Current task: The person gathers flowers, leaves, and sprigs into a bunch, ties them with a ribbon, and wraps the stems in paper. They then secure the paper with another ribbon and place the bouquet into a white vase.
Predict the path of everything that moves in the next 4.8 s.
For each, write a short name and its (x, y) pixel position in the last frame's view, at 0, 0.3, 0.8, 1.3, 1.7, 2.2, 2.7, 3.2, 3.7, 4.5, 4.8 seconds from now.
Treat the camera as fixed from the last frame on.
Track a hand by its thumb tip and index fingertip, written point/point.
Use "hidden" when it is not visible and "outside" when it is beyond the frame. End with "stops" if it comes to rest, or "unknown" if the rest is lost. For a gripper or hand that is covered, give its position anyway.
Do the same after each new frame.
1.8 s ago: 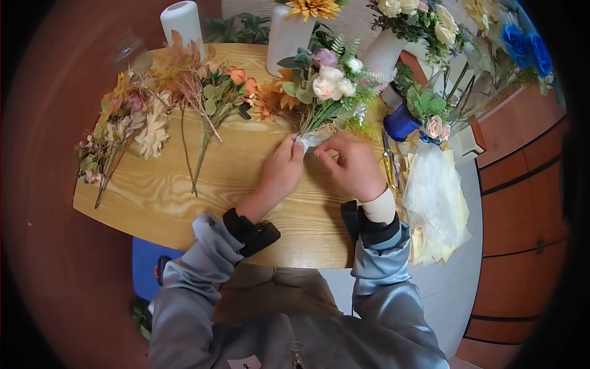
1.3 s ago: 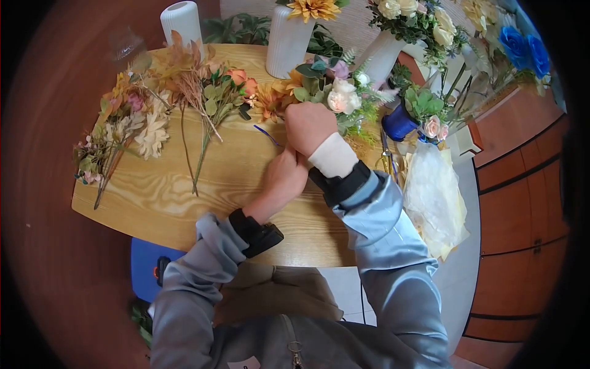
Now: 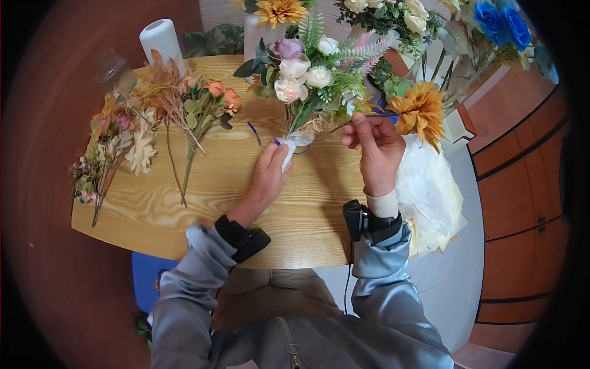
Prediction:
mixed flower bouquet with paper-wrapped stems: (302, 100) (308, 99) (285, 95) (302, 94) (309, 97) (314, 98) (318, 99) (319, 100) (318, 100) (305, 97) (301, 98)
orange dahlia stem: (418, 113) (389, 101) (397, 125) (403, 97) (379, 91) (381, 96) (387, 95) (383, 96) (376, 98) (359, 97) (350, 102)
thin blue ribbon: (277, 143) (280, 143) (267, 139) (277, 143) (282, 144) (285, 146) (288, 148) (289, 148) (289, 148) (283, 148) (280, 149)
left hand: (285, 146)/(292, 151) (288, 147)/(292, 149) (285, 143)/(284, 139) (291, 148)/(295, 147) (295, 150)/(300, 148) (299, 151)/(303, 151) (302, 154)/(305, 152) (303, 155)/(307, 151) (303, 156)/(306, 154) (293, 150)/(299, 150) (287, 152)/(293, 153)
right hand: (358, 118)/(354, 119) (335, 121)/(333, 121) (334, 132)/(334, 131) (346, 110)/(344, 116) (330, 118)/(329, 120) (329, 122)/(333, 133) (341, 121)/(341, 125) (333, 124)/(335, 126) (327, 128)/(330, 129) (321, 126)/(322, 131) (315, 131)/(321, 137)

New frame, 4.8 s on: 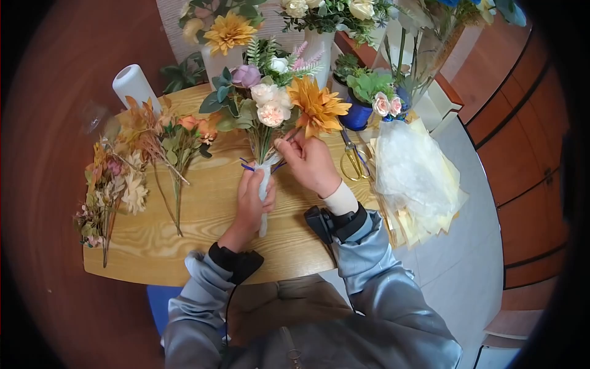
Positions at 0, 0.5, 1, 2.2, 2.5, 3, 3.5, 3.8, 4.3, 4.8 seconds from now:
mixed flower bouquet with paper-wrapped stems: (261, 116) (249, 107) (256, 104) (309, 118) (307, 120) (274, 104) (265, 103) (237, 98) (236, 96) (242, 102)
orange dahlia stem: (318, 106) (316, 120) (312, 95) hidden hidden (358, 105) (358, 116) (373, 115) (329, 150) (297, 120)
thin blue ribbon: (252, 169) (246, 161) (246, 167) (266, 174) (271, 182) (256, 166) (251, 161) (236, 162) (235, 164) (241, 161)
left hand: (259, 170)/(265, 170) (253, 161)/(266, 160) (254, 166)/(260, 163) (270, 177)/(260, 156) (274, 180)/(267, 159) (269, 168)/(263, 153) (264, 165)/(257, 153) (245, 158)/(237, 150) (242, 158)/(230, 150) (250, 162)/(239, 153)
right hand: (280, 145)/(289, 148) (275, 145)/(278, 142) (276, 145)/(286, 151) (310, 160)/(299, 147) (302, 170)/(301, 149) (297, 135)/(287, 132) (307, 126)/(302, 126) (326, 117)/(318, 117) (266, 162)/(254, 156) (273, 153)/(269, 144)

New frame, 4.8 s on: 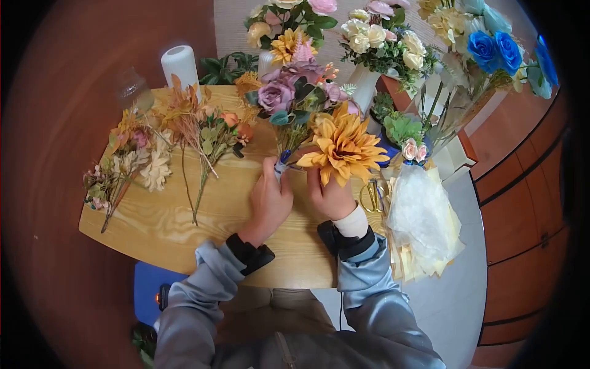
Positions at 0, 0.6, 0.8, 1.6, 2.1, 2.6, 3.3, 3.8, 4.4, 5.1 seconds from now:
mixed flower bouquet with paper-wrapped stems: (293, 115) (298, 116) (298, 118) (308, 121) (305, 121) (306, 120) (305, 117) (301, 115) (302, 113) (297, 111)
orange dahlia stem: (342, 146) (335, 145) (348, 146) (337, 129) (347, 133) (349, 132) (351, 139) (348, 147) (354, 146) (359, 147)
thin blue ribbon: (278, 170) (281, 173) (283, 175) (290, 175) (289, 176) (289, 172) (282, 170) (278, 170) stops
left hand: (286, 172)/(279, 161) (288, 176)/(281, 164) (290, 177)/(282, 166) (298, 179)/(291, 169) (297, 181)/(290, 170) (300, 179)/(292, 169) (296, 174)/(293, 169) (286, 176)/(290, 170) stops
right hand: (314, 170)/(312, 161) (308, 177)/(306, 165) (304, 169)/(304, 159) (313, 158)/(318, 154) (310, 156)/(311, 156) (315, 156)/(318, 153) (311, 156)/(316, 152) (307, 164)/(310, 156) stops

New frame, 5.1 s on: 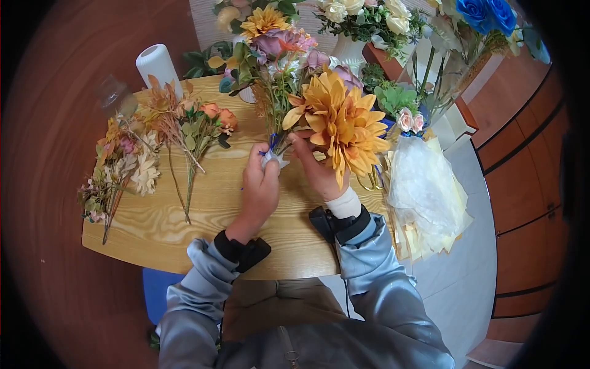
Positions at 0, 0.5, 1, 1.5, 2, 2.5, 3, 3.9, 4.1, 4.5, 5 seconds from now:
mixed flower bouquet with paper-wrapped stems: (275, 92) (277, 95) (277, 96) (286, 103) (293, 103) (292, 108) (286, 101) (266, 88) (266, 84) (303, 104) (308, 108)
orange dahlia stem: (347, 123) (372, 129) (342, 129) (314, 112) (291, 104) (283, 105) (261, 81) (231, 61) (231, 59) (274, 77) (289, 83)
thin blue ribbon: (263, 153) (261, 155) (263, 157) (265, 164) (267, 162) (267, 167) (258, 150) (275, 148) (288, 148) (276, 149) (281, 140)
left hand: (272, 162)/(275, 154) (269, 163)/(274, 156) (272, 164)/(273, 155) (275, 168)/(275, 159) (276, 167)/(278, 158) (276, 172)/(275, 163) (269, 157)/(271, 154) (251, 139)/(254, 145) (253, 137)/(255, 139) (280, 152)/(283, 153) (287, 155)/(282, 144)
right hand: (295, 147)/(297, 134) (305, 136)/(311, 130) (291, 148)/(293, 137) (286, 150)/(291, 146) (289, 144)/(292, 141) (289, 149)/(293, 150) (294, 139)/(295, 136) (292, 153)/(288, 159) (301, 154)/(302, 156) (288, 155)/(283, 158) (291, 145)/(294, 153)

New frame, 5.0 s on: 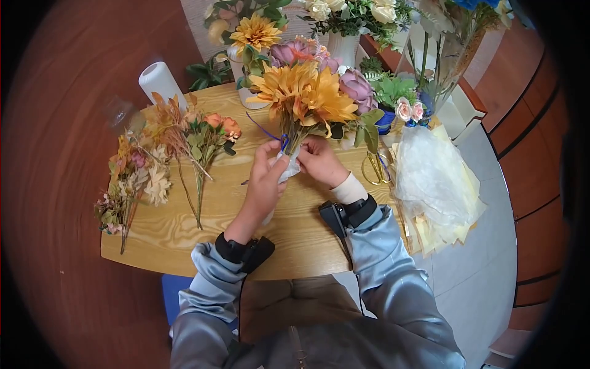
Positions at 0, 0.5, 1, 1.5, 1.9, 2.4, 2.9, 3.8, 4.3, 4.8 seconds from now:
mixed flower bouquet with paper-wrapped stems: (302, 109) (289, 108) (277, 107) (281, 106) (253, 99) (289, 115) (289, 116) (278, 121) (292, 128) (275, 116)
orange dahlia stem: (279, 87) (261, 88) (253, 88) (259, 88) (230, 79) (290, 100) (289, 101) (285, 111) (300, 125) (252, 93)
thin blue ribbon: (279, 143) (268, 152) (264, 152) (268, 152) (253, 146) (277, 154) (276, 154) (267, 169) (262, 174) (253, 150)
left hand: (285, 156)/(281, 147) (275, 154)/(280, 157) (269, 150)/(273, 162) (272, 152)/(278, 161) (251, 144)/(259, 149) (279, 162)/(280, 157) (278, 161)/(279, 150) (269, 170)/(269, 163) (273, 169)/(274, 179) (257, 151)/(266, 172)
right hand: (290, 147)/(294, 154) (286, 159)/(284, 166) (279, 164)/(280, 160) (281, 150)/(286, 148) (292, 162)/(293, 160) (272, 160)/(271, 148) (279, 167)/(280, 164) (261, 163)/(268, 164) (242, 148)/(245, 152) (289, 168)/(289, 179)

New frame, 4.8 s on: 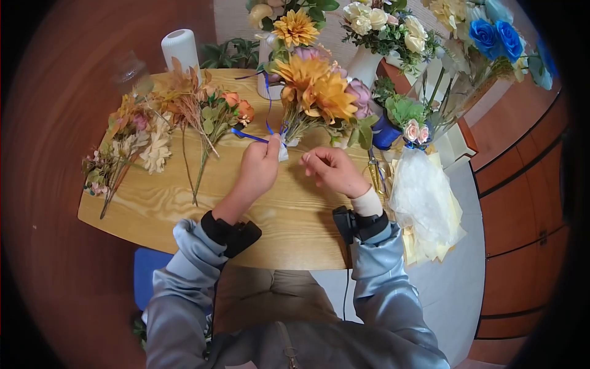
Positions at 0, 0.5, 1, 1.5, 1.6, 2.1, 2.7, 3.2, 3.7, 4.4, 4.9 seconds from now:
mixed flower bouquet with paper-wrapped stems: (309, 106) (359, 119) (309, 107) (316, 122) (317, 123) (311, 124) (312, 134) (322, 133) stops
orange dahlia stem: (303, 78) (332, 72) (300, 79) (332, 112) (336, 115) (331, 115) (338, 129) (356, 128) stops
thin blue ribbon: (272, 135) (313, 159) (287, 150) (289, 156) (291, 159) (294, 156) (303, 164) (314, 163) (315, 164) stops
left hand: (277, 137)/(279, 159) (313, 152)/(316, 175) (277, 136)/(280, 163) (296, 161)/(294, 166) (297, 163)/(294, 169) (287, 162)/(291, 161) (296, 171)/(294, 164) (309, 158)/(315, 159) (314, 167)/(315, 174) (313, 171)/(314, 176) (315, 157)/(314, 170)
right hand: (305, 159)/(301, 170) (333, 141)/(308, 142) (301, 163)/(298, 162) (291, 154)/(289, 145) (285, 161)/(286, 153) (298, 145)/(294, 148) (307, 149)/(301, 154) (340, 130)/(319, 123) (331, 140)/(323, 160) (328, 131)/(314, 143) (332, 161)/(329, 157)

